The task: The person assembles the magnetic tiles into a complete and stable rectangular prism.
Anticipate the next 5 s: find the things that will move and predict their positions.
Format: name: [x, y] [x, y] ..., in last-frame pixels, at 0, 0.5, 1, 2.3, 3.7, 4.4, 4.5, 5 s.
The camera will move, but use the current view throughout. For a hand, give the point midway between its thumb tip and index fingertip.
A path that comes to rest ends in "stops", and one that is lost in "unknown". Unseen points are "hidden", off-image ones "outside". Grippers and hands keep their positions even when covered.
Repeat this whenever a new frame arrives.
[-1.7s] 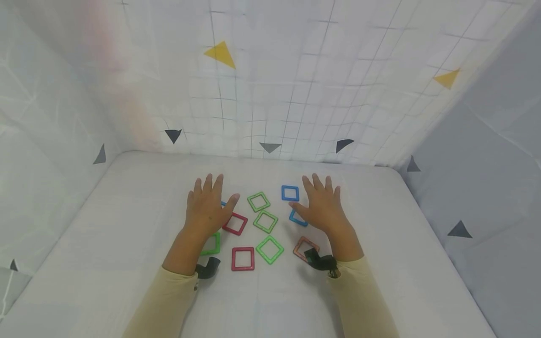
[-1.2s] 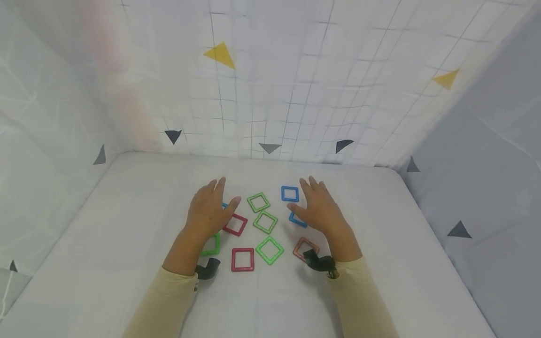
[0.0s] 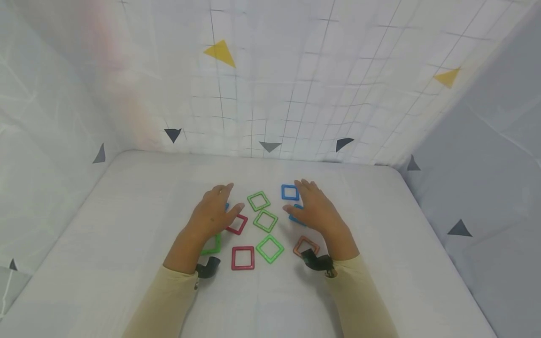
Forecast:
red square magnetic tile: [236, 223] [236, 223] [236, 223] [238, 223] [247, 223] stops
left hand: [242, 195] [244, 208] [247, 210] [249, 225] [255, 226] [256, 224] [255, 222] [245, 211]
right hand: [296, 195] [289, 200] [284, 203] [269, 225] stops

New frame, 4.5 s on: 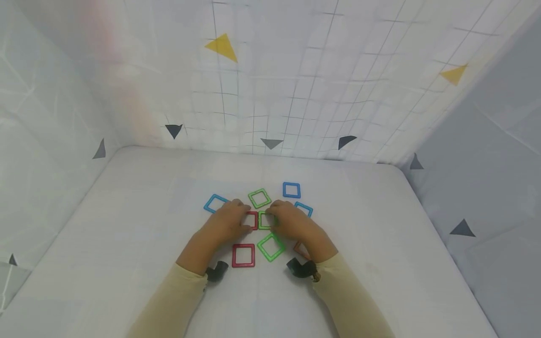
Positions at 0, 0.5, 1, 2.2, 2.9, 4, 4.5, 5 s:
light blue square magnetic tile: [216, 205] [216, 205] [216, 205] [219, 206] [222, 207] [232, 210] stops
left hand: [256, 220] [246, 208] [229, 203] [227, 207] [231, 209] [242, 210] stops

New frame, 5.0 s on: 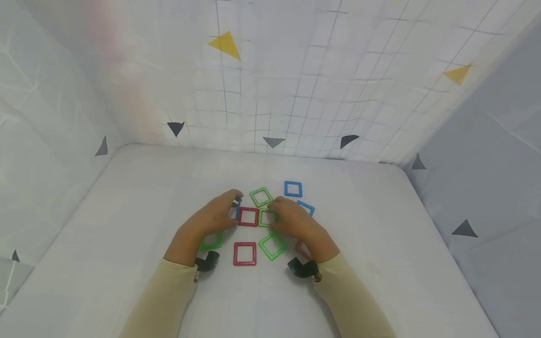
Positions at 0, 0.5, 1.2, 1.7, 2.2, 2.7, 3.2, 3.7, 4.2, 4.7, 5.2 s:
red square magnetic tile: [245, 253] [245, 253] [245, 253] [247, 245] [249, 229] [249, 223] stops
right hand: [272, 216] [259, 233] [252, 247] [254, 237] [258, 224] [259, 218] [259, 218] [258, 218] [258, 217] [274, 231] [275, 234]

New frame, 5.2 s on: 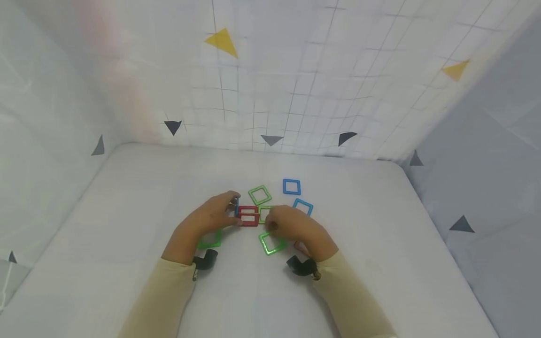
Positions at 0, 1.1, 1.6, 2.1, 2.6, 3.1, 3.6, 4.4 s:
green square magnetic tile: [267, 215] [267, 215] [267, 215] [267, 215] [267, 217] [262, 223] [256, 232] [259, 232]
green square magnetic tile: [273, 241] [271, 223] [270, 220] [270, 220] [266, 222] [258, 228] [251, 234] [250, 234]
right hand: [274, 232] [278, 217] [277, 215] [276, 216] [273, 220] [266, 227] [259, 233] [294, 207]

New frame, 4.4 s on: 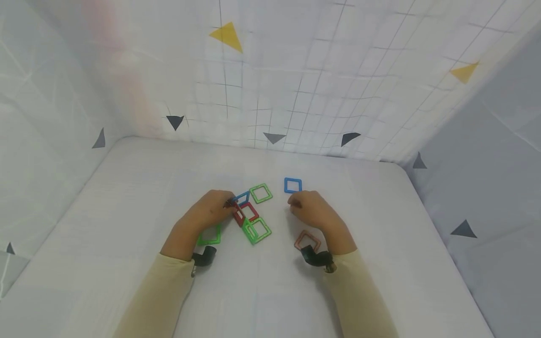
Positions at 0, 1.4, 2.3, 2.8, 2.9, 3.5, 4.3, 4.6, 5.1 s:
light blue square magnetic tile: hidden [302, 209] [289, 204] [277, 206] [276, 206] [273, 206] [265, 205] [260, 207] [258, 206]
right hand: [295, 206] [313, 201] [299, 201] [286, 205] [284, 205] [282, 208] [274, 210] [270, 211] [265, 211]

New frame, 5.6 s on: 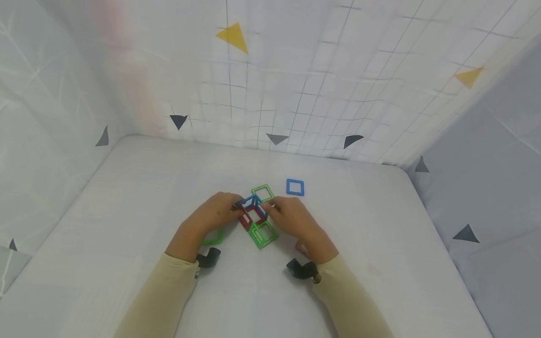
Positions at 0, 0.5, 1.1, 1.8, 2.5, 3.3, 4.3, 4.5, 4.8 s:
darker blue square magnetic tile: [295, 188] [295, 188] [296, 192] [295, 195] [296, 196] [303, 193] [302, 195] [300, 198] [297, 209]
right hand: [271, 206] [293, 193] [296, 198] [300, 196] [302, 198] [310, 196] [313, 197] [311, 203] [308, 212]

